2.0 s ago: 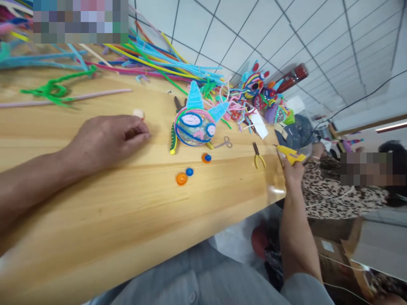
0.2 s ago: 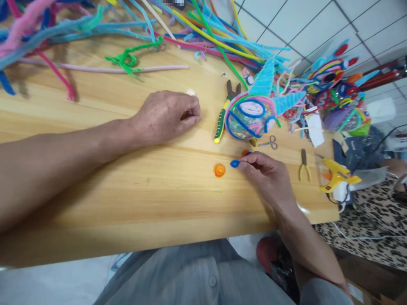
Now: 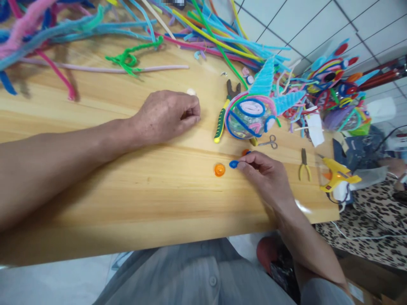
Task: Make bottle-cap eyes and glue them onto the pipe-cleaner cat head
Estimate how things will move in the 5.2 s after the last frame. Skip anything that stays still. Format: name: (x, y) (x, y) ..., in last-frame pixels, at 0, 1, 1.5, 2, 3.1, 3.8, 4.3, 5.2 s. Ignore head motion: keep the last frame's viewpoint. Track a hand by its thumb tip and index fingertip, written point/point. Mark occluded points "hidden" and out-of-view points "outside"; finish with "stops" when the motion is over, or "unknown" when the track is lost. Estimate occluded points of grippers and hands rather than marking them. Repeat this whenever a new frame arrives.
small blue cap: (233, 164) (224, 174) (225, 173) (223, 172) (222, 169) stops
left hand: (195, 117)/(196, 121) (195, 117)/(197, 120) (194, 117)/(198, 120) (194, 117)/(197, 121) (215, 166)/(210, 168) (206, 198)/(218, 177) stops
right hand: (237, 162)/(236, 167) (231, 180)/(221, 184) (232, 174)/(230, 178) (228, 170)/(229, 175) (226, 173)/(224, 167) (225, 172)/(224, 164) (224, 172)/(222, 168) (223, 172)/(220, 169)

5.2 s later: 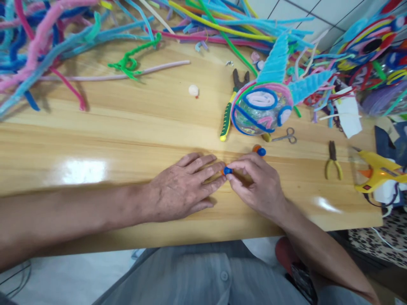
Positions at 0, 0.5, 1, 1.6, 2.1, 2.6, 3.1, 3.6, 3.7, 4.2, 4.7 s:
left hand: (212, 199)/(226, 178) (214, 199)/(225, 178) (211, 196)/(227, 180) (212, 196)/(228, 179) (213, 198)/(227, 178) (213, 198)/(227, 178) (213, 198)/(226, 177) (212, 200)/(226, 186) (212, 193)/(220, 187) (227, 182)/(223, 173) (222, 175)/(223, 171)
right hand: (231, 172)/(227, 169) (232, 173)/(228, 168) (268, 160)/(268, 160) (262, 161)/(262, 161) (243, 167)/(241, 164) (247, 169)/(246, 177) unknown

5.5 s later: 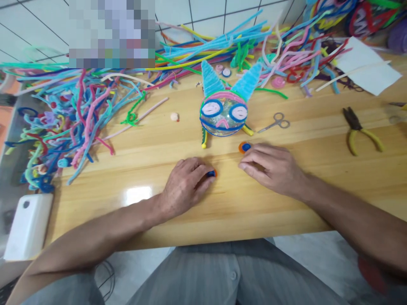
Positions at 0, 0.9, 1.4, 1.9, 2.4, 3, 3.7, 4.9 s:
orange and blue bottle-cap eye: (245, 147) (245, 149) (244, 149) (243, 152) (241, 156) stops
left hand: (213, 178)/(213, 171) (211, 174)/(210, 167) (211, 175)/(211, 165) (208, 175)/(211, 167) (208, 176)/(211, 168) (209, 172)/(212, 168) (211, 174)/(213, 166) (227, 137)/(207, 105)
right hand: (242, 163)/(242, 169) (249, 151)/(244, 147) (247, 152)/(241, 146) (247, 157)/(238, 149) (244, 160)/(238, 155) (244, 159)/(238, 156) (241, 158)/(237, 152) (242, 123)/(242, 103)

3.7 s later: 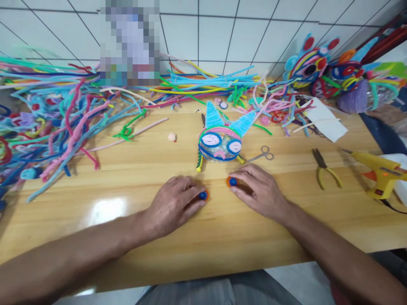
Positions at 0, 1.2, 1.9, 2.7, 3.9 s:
yellow hot glue gun: (382, 169) (382, 169) (382, 169) (382, 169) (312, 123)
left hand: (203, 199)/(205, 190) (222, 165)/(206, 133) (218, 161)/(208, 130) (222, 165)/(209, 124) (223, 165)/(216, 129)
right hand: (233, 185)/(229, 178) (236, 153)/(237, 135) (233, 157)/(236, 138) (402, 179)/outside (266, 135)/(281, 126)

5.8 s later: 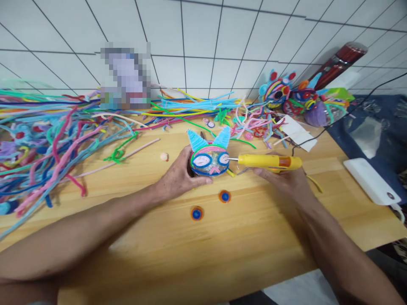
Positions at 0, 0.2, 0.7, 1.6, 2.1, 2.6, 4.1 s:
right hand: (249, 168)/(254, 164) (249, 168)/(255, 167) (250, 169)/(257, 169) (250, 168)/(257, 168) (252, 168)/(257, 168) (254, 168)/(259, 167) (256, 168)/(263, 171)

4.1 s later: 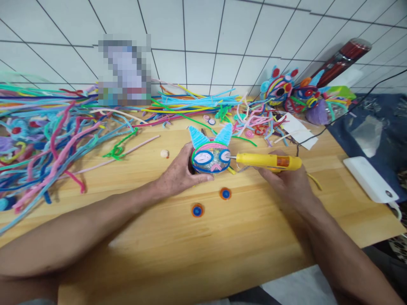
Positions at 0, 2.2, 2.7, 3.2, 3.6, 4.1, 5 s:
yellow hot glue gun: (270, 162) (364, 168) (331, 172) stops
orange and blue bottle-cap eye: (226, 193) (226, 193) (226, 193) (226, 195) (234, 192) (230, 157) (227, 156)
right hand: (257, 166)/(264, 168) (338, 168)/(342, 174) (298, 191)/(305, 182) (227, 200)/(224, 194) (235, 194)/(234, 190) (229, 160)/(232, 154) (222, 161)/(225, 153)

